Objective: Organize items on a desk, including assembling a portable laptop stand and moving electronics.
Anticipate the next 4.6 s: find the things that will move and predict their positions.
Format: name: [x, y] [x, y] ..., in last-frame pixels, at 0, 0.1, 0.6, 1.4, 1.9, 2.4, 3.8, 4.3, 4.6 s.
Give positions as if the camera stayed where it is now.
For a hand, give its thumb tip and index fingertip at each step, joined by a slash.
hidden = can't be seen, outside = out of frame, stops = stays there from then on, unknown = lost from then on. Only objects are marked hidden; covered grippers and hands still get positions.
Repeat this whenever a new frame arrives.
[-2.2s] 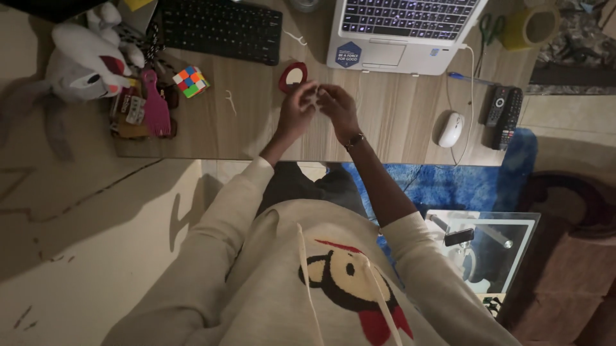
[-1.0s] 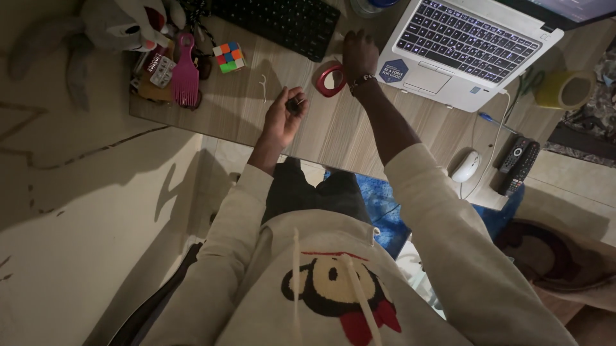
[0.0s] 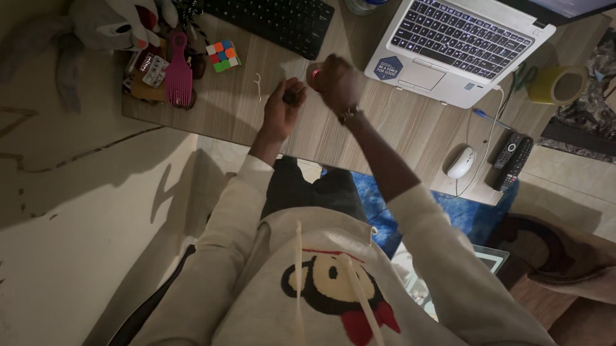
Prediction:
small dark round cap: [290, 97] [290, 98] [244, 103] [213, 108] [222, 110] [228, 104] [229, 102] [288, 81] [348, 95]
white floss pick: [296, 68] [288, 74] [241, 104] [213, 107] hidden hidden hidden hidden hidden
white floss pick: [258, 86] [258, 86] [258, 86] [244, 88] [235, 89] [232, 83] hidden hidden hidden
left hand: [280, 80]/[295, 81] [279, 80]/[293, 82] [231, 94]/[246, 90] [204, 98]/[224, 87] [222, 95]/[229, 86] [233, 91]/[232, 88] [249, 106]/[245, 91] [298, 87]/[295, 71] [336, 100]/[334, 82]
right hand: [317, 72]/[327, 66] [301, 83]/[310, 80] [266, 82]/[261, 77] [250, 81]/[243, 67] [239, 88]/[239, 78] [236, 82]/[232, 84] unknown

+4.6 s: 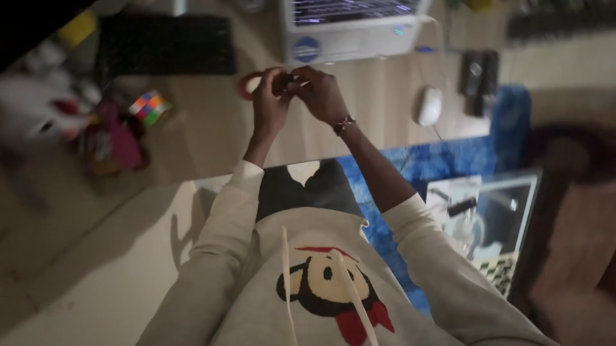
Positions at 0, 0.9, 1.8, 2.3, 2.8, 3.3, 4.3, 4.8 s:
blue ballpoint pen: [429, 50] [429, 50] [429, 50] [429, 50] [490, 12] [389, 84] hidden hidden
small dark round cap: [287, 82] [421, 111] hidden hidden hidden [479, 92] stops
left hand: [295, 87]/[286, 72] [389, 121]/[396, 102] [396, 114]/[399, 105] [392, 110]/[392, 101] [386, 107]/[387, 99] [360, 88]/[361, 73] [129, 152]/[123, 151] [116, 140]/[116, 141]
right hand: [291, 86]/[294, 73] [400, 116]/[409, 107] [449, 115]/[451, 105] [436, 38]/[436, 36] [459, 36]/[465, 32] [372, 75]/[373, 76] [240, 98]/[235, 98] [244, 112]/[238, 113]

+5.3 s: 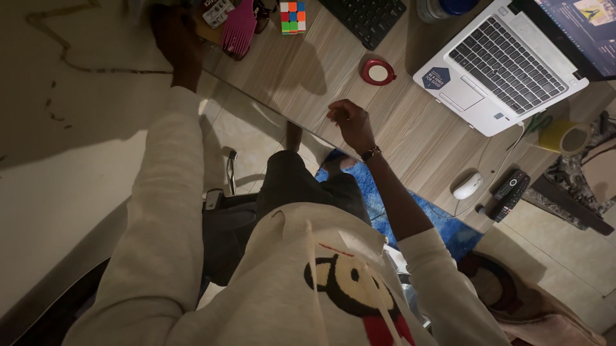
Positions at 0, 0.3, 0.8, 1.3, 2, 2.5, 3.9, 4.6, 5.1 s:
gray plush bunny: outside outside outside outside outside [355, 52] [423, 141] [446, 161] [446, 161]
pink hair pick comb: [240, 25] [240, 25] [240, 25] [240, 25] [240, 25] [240, 25] [240, 25] [240, 25] [289, 66]
brown packet stack with labeled card: [215, 15] [215, 15] [215, 15] [215, 15] [215, 15] [215, 15] [215, 15] [260, 52] [262, 53]
left hand: [193, 21]/[181, 12] [194, 21]/[174, 9] [200, 10]/outside outside outside [352, 69]/[332, 41] [292, 98]/[291, 92] [258, 82]/[250, 67] [257, 81]/[243, 60]
right hand: [336, 110]/[330, 108] [333, 110]/[330, 107] [334, 110]/[330, 109] [338, 113]/[334, 110] [344, 120]/[340, 114] [338, 120]/[389, 80] [405, 144]/[431, 128] [294, 82]/[299, 80] [300, 83]/[301, 76]

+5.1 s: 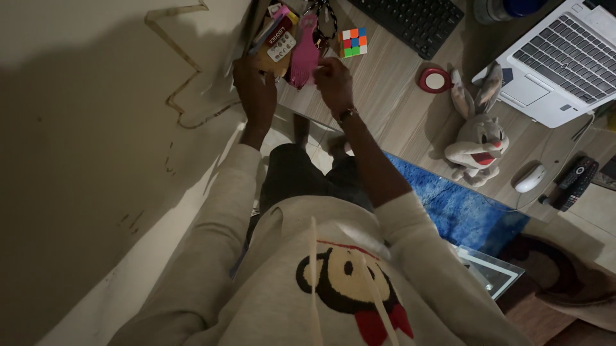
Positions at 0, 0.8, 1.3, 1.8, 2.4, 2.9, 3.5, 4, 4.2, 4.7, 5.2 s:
pink hair pick comb: [305, 54] [315, 57] [317, 57] [316, 57] [318, 54] [302, 50] [299, 44] [301, 40] [300, 41] stops
brown sunglasses: [321, 45] [321, 45] [321, 45] [321, 45] [321, 45] [321, 45] [321, 45] [321, 45] [321, 45] [323, 64] [323, 81]
brown packet stack with labeled card: [276, 44] [277, 44] [281, 42] [285, 42] [288, 34] [287, 28] [287, 30] [285, 34] [285, 35] [286, 41] [277, 48]
left hand: [273, 73]/[257, 54] [280, 71]/[250, 40] [297, 69]/[263, 32] [294, 67]/[270, 31] [289, 46]/[271, 18] [282, 41]/[272, 17] [283, 40]/[271, 17] [294, 49]/[280, 21] [291, 54]/[273, 23] [284, 59]/[273, 32] [299, 94]/[292, 88]
right hand: [317, 70]/[317, 63] [328, 72]/[328, 67] [329, 72]/[329, 66] [328, 71]/[328, 65] [330, 71]/[329, 65] [311, 61]/[313, 55] [299, 62]/[304, 53] [300, 59]/[302, 53] [301, 58]/[301, 53] [330, 62]/[325, 59] [320, 66]/[323, 47]

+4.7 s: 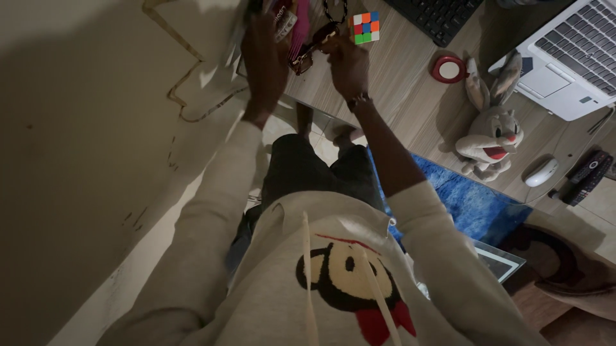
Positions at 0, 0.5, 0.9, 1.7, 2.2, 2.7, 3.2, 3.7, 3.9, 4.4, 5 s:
brown sunglasses: [316, 48] [308, 54] [314, 55] [322, 54] [278, 20] [277, 22] [276, 20] [274, 15] [276, 13] [281, 14] [270, 24]
brown packet stack with labeled card: [284, 22] outside stops
black and white braided cord: [335, 10] [335, 10] [335, 10] [335, 10] [335, 10] [335, 10] [335, 10] [335, 10] outside outside outside
left hand: [282, 43]/[270, 13] [298, 81]/[291, 74] [304, 81]/[303, 73] [317, 80]/[305, 67] [282, 40]/[257, 24] [279, 35]/[252, 25] [280, 38]/[253, 25] [270, 36]/[246, 15] [267, 32]/[247, 11] [282, 30]/[263, 7] outside
right hand: [331, 45]/[326, 43] [321, 51]/[323, 29] [320, 52]/[319, 48] [322, 65]/[320, 56] [310, 49]/[312, 23] [319, 68]/[319, 46] [318, 52]/[317, 36] outside outside outside outside

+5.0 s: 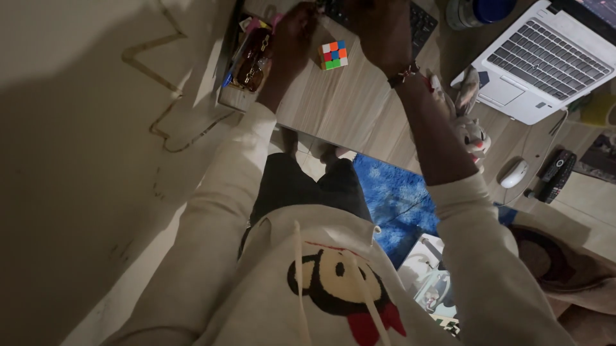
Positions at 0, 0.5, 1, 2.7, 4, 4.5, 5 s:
pink hair pick comb: [274, 24] [274, 24] [274, 24] [274, 24] [299, 58] [312, 43] [312, 43]
brown sunglasses: [253, 60] [253, 60] [253, 60] [253, 60] [280, 63] [301, 47] [301, 47]
brown packet stack with labeled card: [248, 28] [248, 28] [248, 28] hidden [276, 48] [292, 25] [292, 25]
black and white braided cord: [329, 9] [307, 27] [311, 57] hidden hidden hidden hidden
left hand: [320, 25]/[313, 1] [299, 26]/[315, 15] [290, 25]/[305, 27] unknown
right hand: [348, 9]/outside [319, 51]/[310, 44] [320, 40]/[310, 33] [337, 62]/[335, 48] [289, 76]/[291, 61] [317, 105]/[310, 104] [410, 154]/[398, 151]

